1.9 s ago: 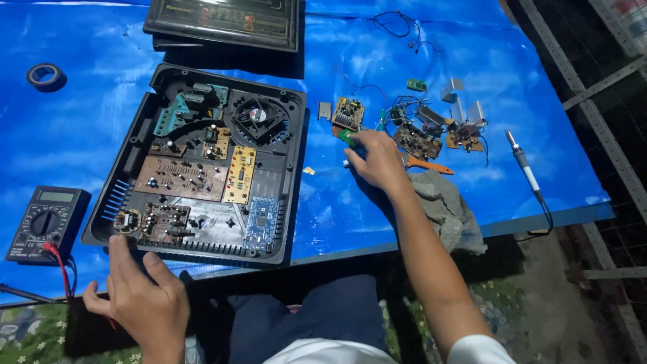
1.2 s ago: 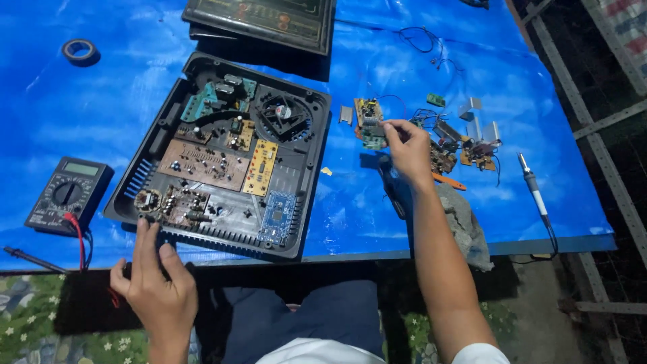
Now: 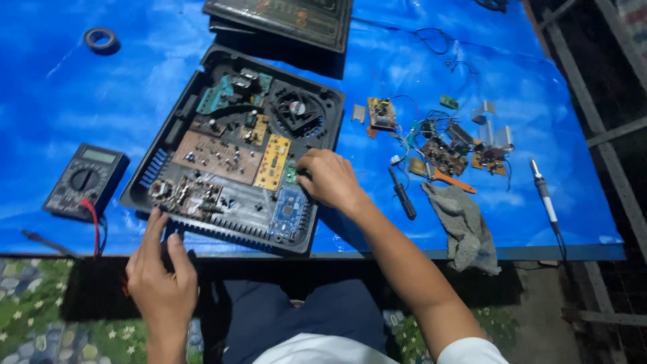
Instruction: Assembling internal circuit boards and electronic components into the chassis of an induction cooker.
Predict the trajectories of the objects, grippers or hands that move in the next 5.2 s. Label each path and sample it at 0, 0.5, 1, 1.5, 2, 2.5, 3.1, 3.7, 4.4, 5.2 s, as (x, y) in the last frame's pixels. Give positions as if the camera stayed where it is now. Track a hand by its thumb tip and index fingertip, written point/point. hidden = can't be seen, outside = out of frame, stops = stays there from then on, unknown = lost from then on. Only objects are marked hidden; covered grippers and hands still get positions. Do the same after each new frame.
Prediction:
narrow brown circuit board: (372, 131) (373, 131) (387, 123) (316, 168) (241, 196) stops
green circuit board with white label: (449, 102) (449, 102) (449, 102) (449, 102) (449, 102) (449, 102) (449, 102) (449, 102) (443, 99) (321, 136)
left hand: (175, 238)/(167, 215) (178, 239)/(165, 215) (179, 240)/(163, 216) (175, 238)/(164, 215) (175, 239)/(162, 217) (176, 240)/(161, 216) (180, 238)/(164, 214) (182, 237)/(166, 216) (181, 237)/(160, 215) (184, 251)/(162, 221)
right hand: (297, 179)/(298, 169) (363, 138)/(378, 131) (381, 129)/(388, 131) (323, 171)/(321, 168) (261, 203)/(257, 199) (248, 202)/(250, 196) (284, 170)/(283, 167) (464, 109)/(469, 100) (441, 104)/(448, 105) (333, 132)/(326, 123)

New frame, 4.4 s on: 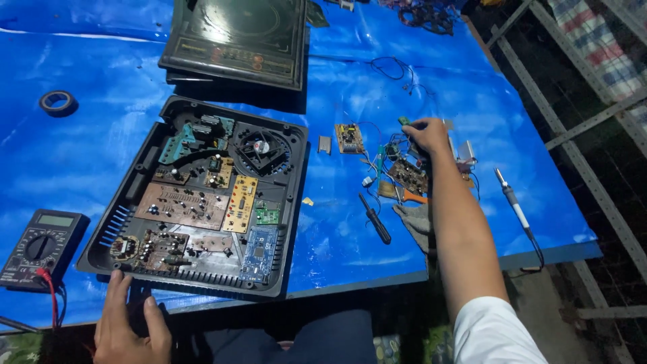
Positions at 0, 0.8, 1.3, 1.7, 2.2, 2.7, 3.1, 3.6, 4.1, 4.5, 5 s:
narrow brown circuit board: (210, 243) (210, 243) (210, 243) (210, 243) (210, 243) (210, 243) (210, 243) (210, 243) (209, 245) (206, 250) (252, 246)
green circuit board with white label: (404, 121) (286, 174) (268, 190) (253, 195) (161, 226) (180, 248) (216, 275) (216, 274) (222, 274) stops
left hand: (149, 295)/(125, 275) (151, 310)/(127, 282) (153, 314)/(128, 283) (148, 312)/(123, 286) (150, 313)/(124, 287) (141, 313)/(120, 287) (142, 313)/(121, 289) (143, 314)/(121, 288) (141, 313)/(120, 289) (145, 313)/(125, 288) (143, 301)/(129, 286)
right hand: (403, 126)/(410, 127) (297, 169)/(289, 161) (274, 185)/(271, 180) (260, 190)/(252, 181) (172, 225)/(161, 215) (189, 248)/(175, 239) (218, 274)/(214, 266) (218, 272)/(216, 264) (211, 255)/(211, 244) (205, 252)/(214, 243) (249, 305)/(237, 299)

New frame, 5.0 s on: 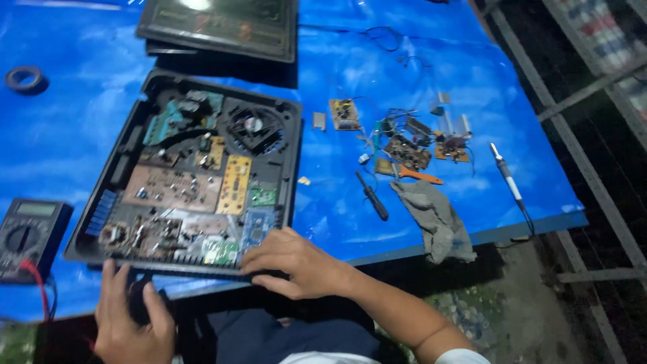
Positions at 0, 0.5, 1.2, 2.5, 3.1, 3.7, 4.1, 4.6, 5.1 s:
black cooker chassis: (190, 177) (190, 177) (235, 182) (232, 181) (234, 182) (233, 182) (232, 183) stops
small green circuit board: (263, 196) (263, 196) (263, 196) (285, 184) stops
black screwdriver: (373, 198) (372, 188) (389, 202) (382, 201) stops
left hand: (143, 282)/(126, 267) (168, 276)/(134, 259) (246, 277)/(223, 259) (148, 259)/(137, 244) (145, 261)/(135, 244) (141, 261)/(132, 245) (141, 261)/(134, 245) (140, 260)/(130, 245) (138, 262)/(128, 247)
right hand: (253, 280)/(241, 275) (380, 194)/(385, 179) (410, 205)/(411, 195) (287, 194)/(290, 179) (346, 152)/(346, 142) (384, 148)/(381, 140) (443, 133)/(447, 123) (412, 166)/(419, 151) (417, 151)/(416, 144)

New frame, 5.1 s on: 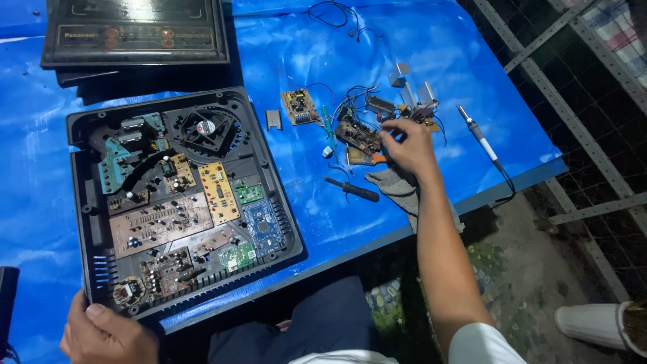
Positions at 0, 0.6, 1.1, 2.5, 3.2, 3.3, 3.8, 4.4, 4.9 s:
black cooker chassis: (182, 201) (182, 201) (189, 202) (177, 201) (181, 201) (180, 200) (185, 199) (189, 198) (193, 188)
small board with red component: hidden hidden hidden (398, 127) (399, 131) (400, 132) (406, 134) (423, 101) (249, 150)
green board with black block: (345, 113) (343, 109) (355, 96) (437, 94) (410, 115) stops
right hand: (381, 133)/(380, 125) (348, 115)/(347, 104) (362, 99)/(366, 88) (446, 93)/(445, 82) (399, 143)/(399, 137) (402, 138)/(403, 125) (403, 144)/(406, 132) (420, 106)/(427, 92) (251, 151)/(249, 147)

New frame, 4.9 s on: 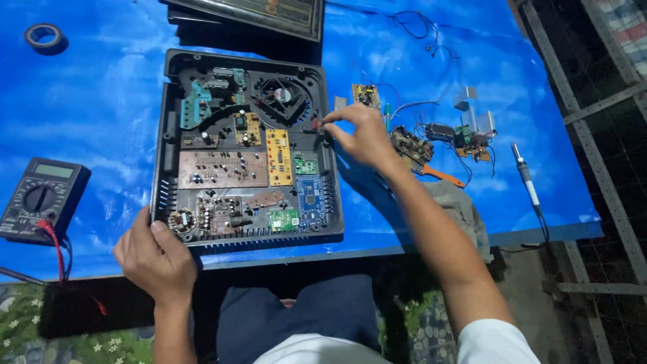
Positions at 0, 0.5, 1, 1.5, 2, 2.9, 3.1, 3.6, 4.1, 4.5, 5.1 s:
black cooker chassis: (246, 149) (246, 148) (245, 148) (246, 148) (266, 150) (259, 156) (261, 158) (252, 158) stops
small board with red component: (318, 124) (300, 138) (302, 137) (312, 139) stops
dark brown circuit board: (411, 146) (411, 146) (411, 146) (411, 146) (411, 146) (411, 146) (411, 146) (411, 146) (411, 146) (411, 146) (434, 145)
thin loose wire: hidden hidden hidden hidden hidden hidden hidden hidden (412, 166) (406, 164) (500, 109)
left hand: (156, 225)/(148, 208) (154, 223)/(151, 210) (152, 225)/(150, 209) (149, 227)/(148, 210) (162, 245)/(173, 218) (145, 243)/(178, 276) (124, 262)/(159, 248) (269, 291)/(252, 317) (270, 266)/(260, 292) (251, 273)/(241, 297) (254, 273)/(244, 299)
right hand: (325, 124)/(323, 121) (306, 136)/(304, 132) (308, 140)/(306, 134) (317, 152)/(315, 137) (333, 201)/(342, 174) (354, 209)/(353, 180) (350, 210)/(356, 181) (424, 185)/(426, 170) (421, 185)/(419, 176) (406, 165)/(404, 158) (511, 112)/(509, 101)

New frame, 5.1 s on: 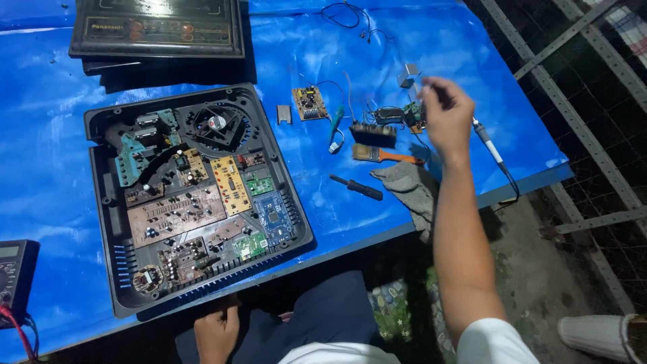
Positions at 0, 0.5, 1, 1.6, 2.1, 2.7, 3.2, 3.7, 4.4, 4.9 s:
thin loose wire: (414, 89) (395, 100) (403, 90) (427, 105) (394, 133) (392, 137) (390, 133) hidden hidden hidden
right hand: (425, 89)/(423, 79) (408, 102)/(404, 97) (418, 86)/(416, 83) (430, 106)/(427, 104) (393, 127)/(398, 124) (395, 137)/(394, 138) (390, 133)/(394, 132) (375, 124)/(386, 118) (387, 115)/(389, 120) (373, 113)/(378, 100)

